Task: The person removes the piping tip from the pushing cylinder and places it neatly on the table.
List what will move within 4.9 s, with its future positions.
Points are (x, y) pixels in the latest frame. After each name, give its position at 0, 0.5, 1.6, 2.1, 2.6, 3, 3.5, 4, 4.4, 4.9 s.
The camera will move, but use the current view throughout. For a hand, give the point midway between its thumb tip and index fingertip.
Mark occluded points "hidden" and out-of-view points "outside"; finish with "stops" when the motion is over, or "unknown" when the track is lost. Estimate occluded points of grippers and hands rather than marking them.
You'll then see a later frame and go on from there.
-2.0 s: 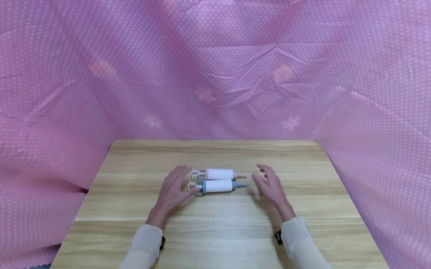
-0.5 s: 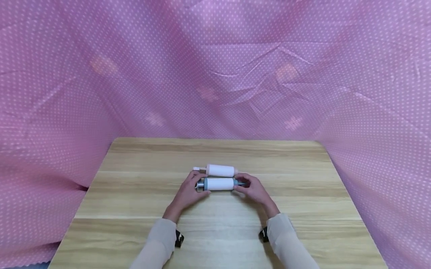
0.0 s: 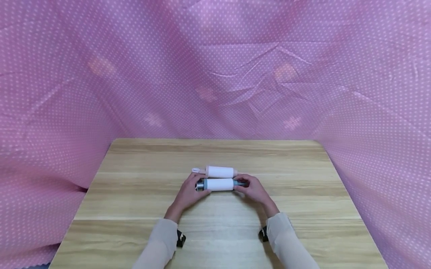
white piping cylinder with blue trim: (218, 185) (217, 183) (219, 176) (219, 171) (218, 170) (216, 168) (216, 168) (217, 169) (216, 169) (213, 168)
slender blue piping tip: (242, 183) (242, 182) (247, 175) (249, 172) (247, 171) (245, 168) stops
blue screw collar ring: (236, 184) (236, 182) (239, 175) (239, 171) (238, 170) (237, 168) (237, 168) (239, 168) (238, 168) (235, 167)
left hand: (206, 184) (205, 183) (207, 172) (206, 168) (204, 166) (203, 164) (203, 166) (203, 167) (203, 166) (200, 165)
right hand: (230, 183) (232, 181) (235, 172) (235, 169) (232, 168) (232, 165) (234, 165) (234, 168) (235, 164) (231, 166)

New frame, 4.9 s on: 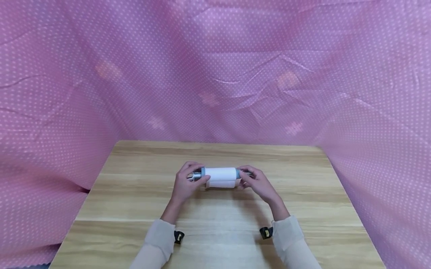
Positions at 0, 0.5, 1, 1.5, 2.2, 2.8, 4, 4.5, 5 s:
white piping cylinder with blue trim: (218, 174) (218, 176) (218, 177) (220, 173) (219, 177) (219, 177) (209, 179) (199, 184) (197, 187)
slender blue piping tip: (248, 174) (248, 173) (248, 173) (249, 172) (246, 176) hidden (250, 177) (251, 183) (253, 182)
blue screw collar ring: (238, 173) (239, 175) (238, 176) (239, 172) (238, 175) (240, 175) (242, 176) (243, 181) (246, 181)
left hand: (204, 171) (204, 173) (205, 173) (205, 171) (204, 173) (206, 173) (195, 174) (186, 178) (183, 182)
right hand: (235, 172) (235, 171) (234, 173) (236, 170) (234, 176) (237, 172) (239, 176) (240, 181) (242, 181)

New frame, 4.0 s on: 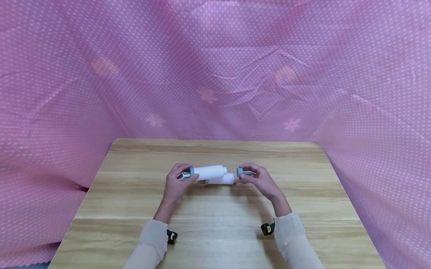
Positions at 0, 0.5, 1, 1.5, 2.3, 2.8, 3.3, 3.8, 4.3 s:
white piping cylinder with blue trim: (206, 173) (197, 178) (195, 182) (193, 184) (193, 185) (182, 187) stops
slender blue piping tip: (248, 173) (249, 178) (251, 177) (252, 176) (252, 175) (247, 171) (244, 170) (238, 171) (230, 174)
blue screw collar ring: (240, 172) (241, 177) (244, 176) (244, 175) (243, 174) (239, 171) (237, 169) (230, 170) (222, 171)
left hand: (193, 170) (184, 174) (182, 177) (180, 179) (181, 177) (185, 168) (195, 167) (203, 168) (210, 167)
right hand: (236, 172) (238, 177) (240, 176) (240, 175) (240, 174) (237, 170) (234, 169) (228, 170) (219, 172)

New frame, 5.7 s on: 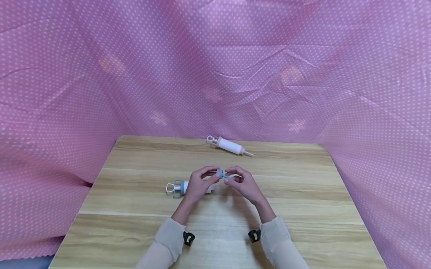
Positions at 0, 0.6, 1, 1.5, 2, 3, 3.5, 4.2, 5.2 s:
slender blue piping tip: (228, 177) (226, 175) (227, 174) (227, 174) (225, 174) (217, 176) (217, 177) (219, 175) (223, 176)
blue screw collar ring: (220, 173) (219, 173) (220, 173) (221, 173) (220, 173) (223, 175) (224, 175) (226, 173) (248, 173)
right hand: (222, 175) (228, 176) (229, 174) (227, 174) (225, 173) (224, 174) (224, 173) (224, 171) (245, 172)

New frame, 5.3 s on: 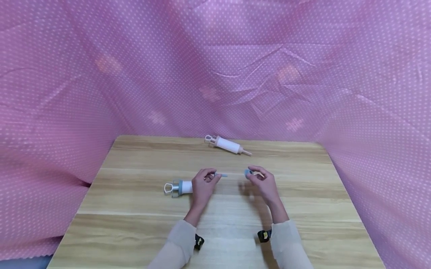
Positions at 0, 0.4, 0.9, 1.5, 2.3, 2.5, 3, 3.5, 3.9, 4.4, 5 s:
slender blue piping tip: (222, 176) (225, 176) (231, 178) (235, 183) (239, 187) stops
blue screw collar ring: (248, 173) (252, 175) (253, 177) (254, 178) (255, 183) stops
left hand: (216, 172) (219, 173) (225, 176) (230, 181) (233, 183) (234, 183) (234, 184) (233, 183) (232, 177) (224, 162) (213, 147)
right hand: (245, 171) (250, 173) (250, 175) (251, 176) (251, 181) (250, 181) (251, 182) (252, 180) (252, 173) (248, 165) (242, 156)

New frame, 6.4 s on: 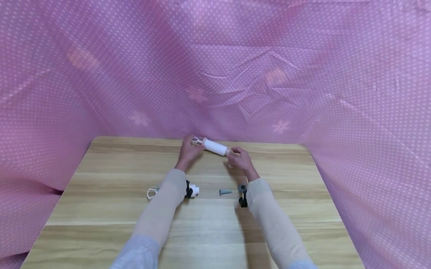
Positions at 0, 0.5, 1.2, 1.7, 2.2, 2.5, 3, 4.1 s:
white piping cylinder with pink trim: (214, 147) (215, 150) (213, 150) (212, 153) (209, 161) (208, 166) (206, 172) (206, 170)
left hand: (196, 140) (195, 142) (195, 142) (195, 147) (193, 156) (191, 159) (190, 165) (188, 163)
right hand: (226, 152) (225, 154) (225, 152) (225, 153) (224, 159) (223, 163) (220, 169) (223, 168)

